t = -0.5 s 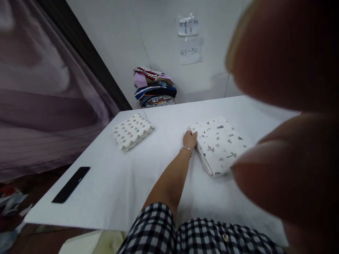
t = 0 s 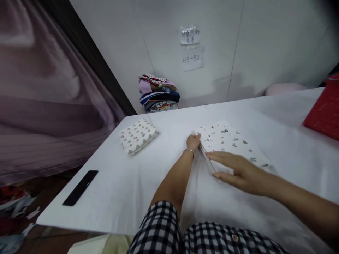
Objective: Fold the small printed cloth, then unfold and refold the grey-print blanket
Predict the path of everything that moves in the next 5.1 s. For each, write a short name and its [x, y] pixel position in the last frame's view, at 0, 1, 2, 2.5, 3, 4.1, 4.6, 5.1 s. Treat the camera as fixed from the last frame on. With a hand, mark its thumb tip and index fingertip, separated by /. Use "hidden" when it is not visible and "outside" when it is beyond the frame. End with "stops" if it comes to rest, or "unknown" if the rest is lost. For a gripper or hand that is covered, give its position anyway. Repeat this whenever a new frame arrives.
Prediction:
folded white blanket with grey prints: [229, 147] [228, 147] [224, 158] [225, 160] [223, 162] [226, 159] [221, 157] [222, 157]
left hand: [201, 135]/[200, 139] [196, 132]/[192, 132] [194, 135]/[195, 134] [205, 158]/[204, 161] [213, 175]/[210, 178] [205, 159]/[200, 159] [201, 159]/[197, 159] [192, 138]/[190, 134]
right hand: [218, 175]/[207, 155] [212, 180]/[203, 170] [245, 174]/[241, 158] [214, 151]/[208, 150] [197, 137]/[194, 134] [242, 146]/[244, 138] [229, 141]/[230, 133] [252, 164]/[252, 150]

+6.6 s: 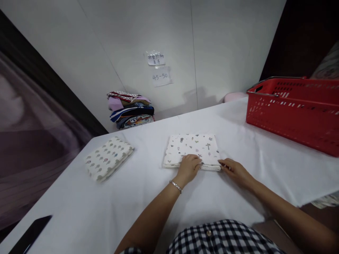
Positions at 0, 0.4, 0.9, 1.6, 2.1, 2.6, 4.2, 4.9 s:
left hand: [201, 165]/[203, 163] [217, 169]/[217, 167] [219, 170]/[217, 170] [217, 169]/[215, 172] [216, 176]/[219, 171] [203, 166]/[204, 162] [188, 167]/[189, 166] [171, 166]/[171, 165]

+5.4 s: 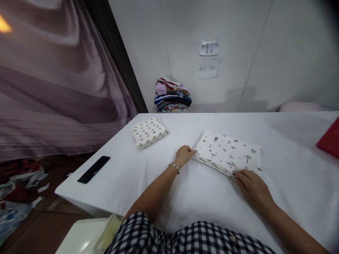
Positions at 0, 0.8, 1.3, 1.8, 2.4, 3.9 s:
folded white blanket with grey prints: [228, 153] [228, 154] [231, 154] [235, 155] [236, 155] [230, 155]
left hand: [196, 151]/[192, 154] [194, 153]/[193, 151] [206, 164]/[202, 164] [205, 144]/[201, 148] [202, 141]/[201, 145] [213, 155]/[211, 148]
right hand: [238, 179]/[233, 173] [241, 183]/[233, 174] [263, 180]/[251, 171] [215, 172]/[210, 169] [213, 173]/[207, 171] [255, 159]/[255, 152]

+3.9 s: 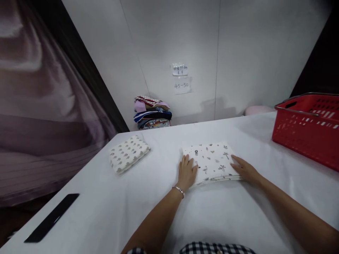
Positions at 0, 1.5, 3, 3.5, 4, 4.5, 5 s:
folded white blanket with grey prints: [211, 162] [218, 160] [218, 158] [212, 164] [215, 164] [210, 161] [204, 160]
left hand: [196, 166]/[194, 159] [184, 153]/[188, 150] [202, 164]/[202, 156] [209, 170]/[205, 160] [201, 167]/[198, 158] [186, 160]/[181, 150] [188, 168]/[189, 165]
right hand: [232, 162]/[232, 155] [205, 190]/[197, 178] [209, 197]/[198, 183] [216, 148]/[217, 141] [226, 149]/[226, 143] [228, 157]/[229, 154] [221, 166]/[218, 159]

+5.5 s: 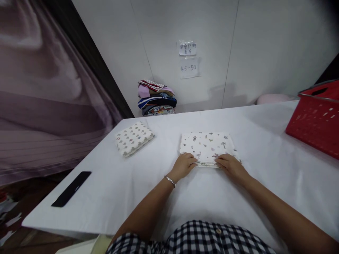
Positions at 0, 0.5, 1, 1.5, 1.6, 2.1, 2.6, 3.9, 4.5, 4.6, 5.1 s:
left hand: [197, 164]/[199, 163] [196, 164]/[198, 164] [190, 165]/[193, 165] [183, 166]/[186, 165] [183, 167]/[185, 166] [182, 151]/[180, 153] [182, 149]/[179, 146] [182, 145]/[181, 144] [182, 147]/[178, 145] [182, 145]/[178, 144] [185, 149]/[182, 146]
right hand: [218, 163]/[214, 163] [219, 166]/[214, 164] [218, 168]/[214, 166] [221, 170]/[215, 168] [221, 171]/[215, 168] [230, 154]/[230, 149] [228, 148]/[228, 141] [228, 147]/[231, 141] [231, 152]/[235, 146] [230, 153]/[234, 146] [231, 139]/[230, 134]

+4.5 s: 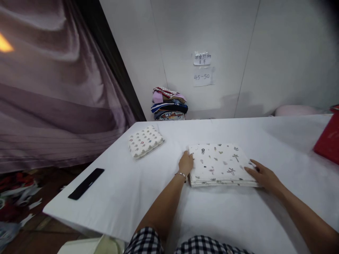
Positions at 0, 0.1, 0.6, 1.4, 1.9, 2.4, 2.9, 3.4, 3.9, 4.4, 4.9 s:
folded white blanket with grey prints: [220, 164] [220, 164] [222, 163] [226, 160] [227, 161] [227, 160] [226, 161] [224, 160] [227, 154] stops
left hand: [192, 155]/[188, 152] [192, 153]/[188, 152] [196, 158]/[192, 154] [189, 153]/[194, 150] [192, 158]/[192, 156] [194, 157]/[194, 156] [193, 157]/[194, 159] [188, 155]/[188, 146] [199, 168]/[203, 165] [207, 165]/[211, 165] [207, 165]/[211, 163]
right hand: [246, 167]/[250, 160] [245, 167]/[249, 160] [246, 153]/[246, 146] [214, 188]/[207, 181] [216, 184]/[211, 177] [213, 190]/[208, 182] [215, 190]/[208, 183] [217, 191]/[206, 183] [252, 182]/[242, 176] [230, 174]/[225, 171] [231, 173]/[225, 170]

